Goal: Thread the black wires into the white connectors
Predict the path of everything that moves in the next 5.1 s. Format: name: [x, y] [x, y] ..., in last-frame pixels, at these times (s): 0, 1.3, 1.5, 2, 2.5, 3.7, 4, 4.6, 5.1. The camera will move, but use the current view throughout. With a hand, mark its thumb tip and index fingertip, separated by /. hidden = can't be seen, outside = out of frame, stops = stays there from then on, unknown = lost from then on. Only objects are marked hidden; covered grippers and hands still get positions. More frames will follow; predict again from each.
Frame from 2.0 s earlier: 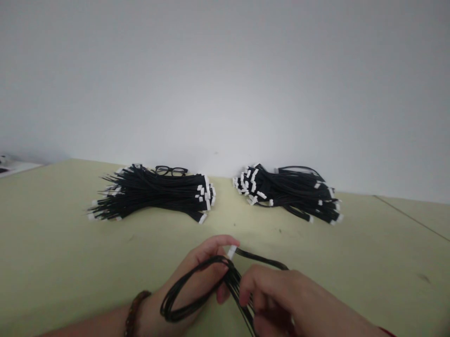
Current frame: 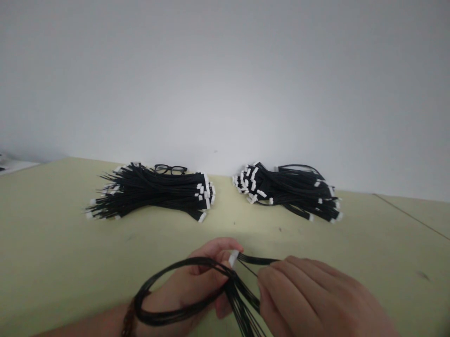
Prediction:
black wire bundle with white connector: [233, 277] [236, 278] [234, 276] [233, 275] [232, 271] [233, 279] [237, 285] [240, 291] [236, 281]
left hand: [236, 266]/[243, 256] [236, 264]/[244, 254] [236, 263]/[243, 253] [237, 262]/[242, 251] [234, 261]/[240, 249] [238, 265]/[244, 259] [243, 274]/[247, 264] [242, 277]/[250, 269] [243, 269]/[246, 263]

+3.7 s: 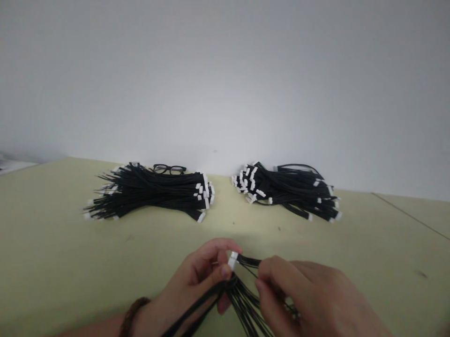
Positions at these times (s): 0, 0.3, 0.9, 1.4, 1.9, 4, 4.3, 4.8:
black wire bundle with white connector: [232, 280] [236, 286] [238, 291] [235, 282] [238, 288] [226, 259] [230, 271] [228, 272]
left hand: [237, 265]/[243, 259] [241, 274]/[246, 264] [241, 277]/[249, 269] [242, 270]/[245, 264] [238, 275]/[245, 268] [229, 250]/[231, 238] [237, 260]/[236, 245] [231, 257]/[235, 245]
right hand: [267, 274]/[267, 296] [261, 271]/[267, 303] [266, 274]/[267, 307] [266, 271]/[269, 305] [266, 274]/[269, 309] unknown

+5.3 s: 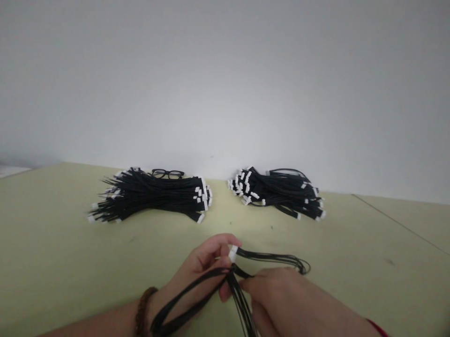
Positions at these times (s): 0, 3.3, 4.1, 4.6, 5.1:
black wire bundle with white connector: [232, 271] [241, 283] [232, 267] [233, 273] [236, 274]
left hand: [235, 255]/[239, 250] [240, 272]/[248, 261] [232, 250]/[235, 243] [236, 258]/[240, 251] [236, 259]/[241, 251]

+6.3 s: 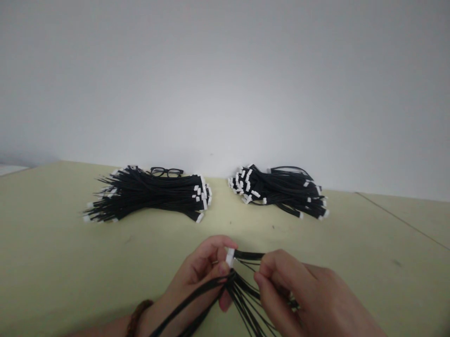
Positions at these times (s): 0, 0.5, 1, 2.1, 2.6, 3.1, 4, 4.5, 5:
black wire bundle with white connector: [231, 275] [232, 277] [232, 276] [225, 260] [228, 267] [228, 269] [229, 268] [230, 272] [231, 274]
left hand: [236, 259]/[238, 252] [228, 263]/[236, 253] [230, 263]/[237, 253] [229, 250]/[231, 238] [232, 250]/[235, 244] [233, 252]/[235, 245] [228, 255]/[233, 243] unknown
right hand: [268, 272]/[265, 293] [261, 271]/[263, 295] [265, 272]/[261, 293] [273, 261]/[282, 257] unknown

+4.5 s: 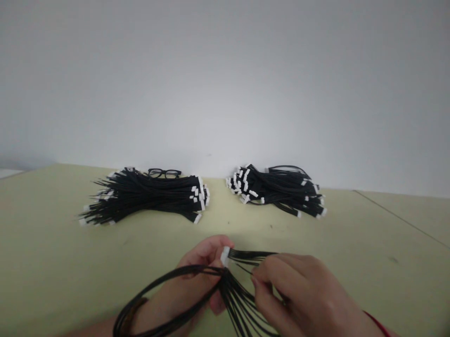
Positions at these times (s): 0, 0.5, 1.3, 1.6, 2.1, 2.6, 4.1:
black wire bundle with white connector: [226, 273] [227, 276] [231, 282] [231, 280] [227, 271] [231, 276] [231, 277]
right hand: [261, 278]/[262, 303] [257, 278]/[261, 302] [255, 283]/[256, 304] [256, 276]/[257, 300] [258, 309]/[258, 331] [251, 297]/[243, 312] [294, 244]/[288, 252]

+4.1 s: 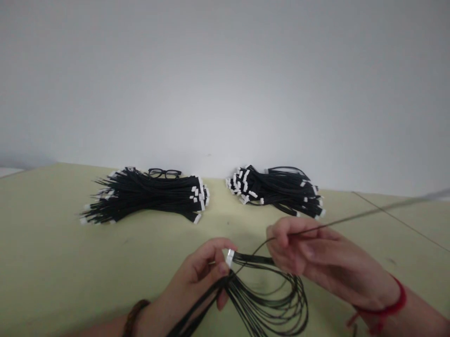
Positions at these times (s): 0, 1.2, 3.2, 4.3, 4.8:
black wire bundle with white connector: [231, 276] [233, 285] [222, 261] [229, 275] [226, 268]
left hand: [233, 263]/[236, 262] [228, 274]/[237, 266] [222, 248]/[223, 239] [230, 262]/[232, 253] [225, 253]/[228, 246]
right hand: [293, 243]/[286, 252] [254, 279]/[245, 296] unknown

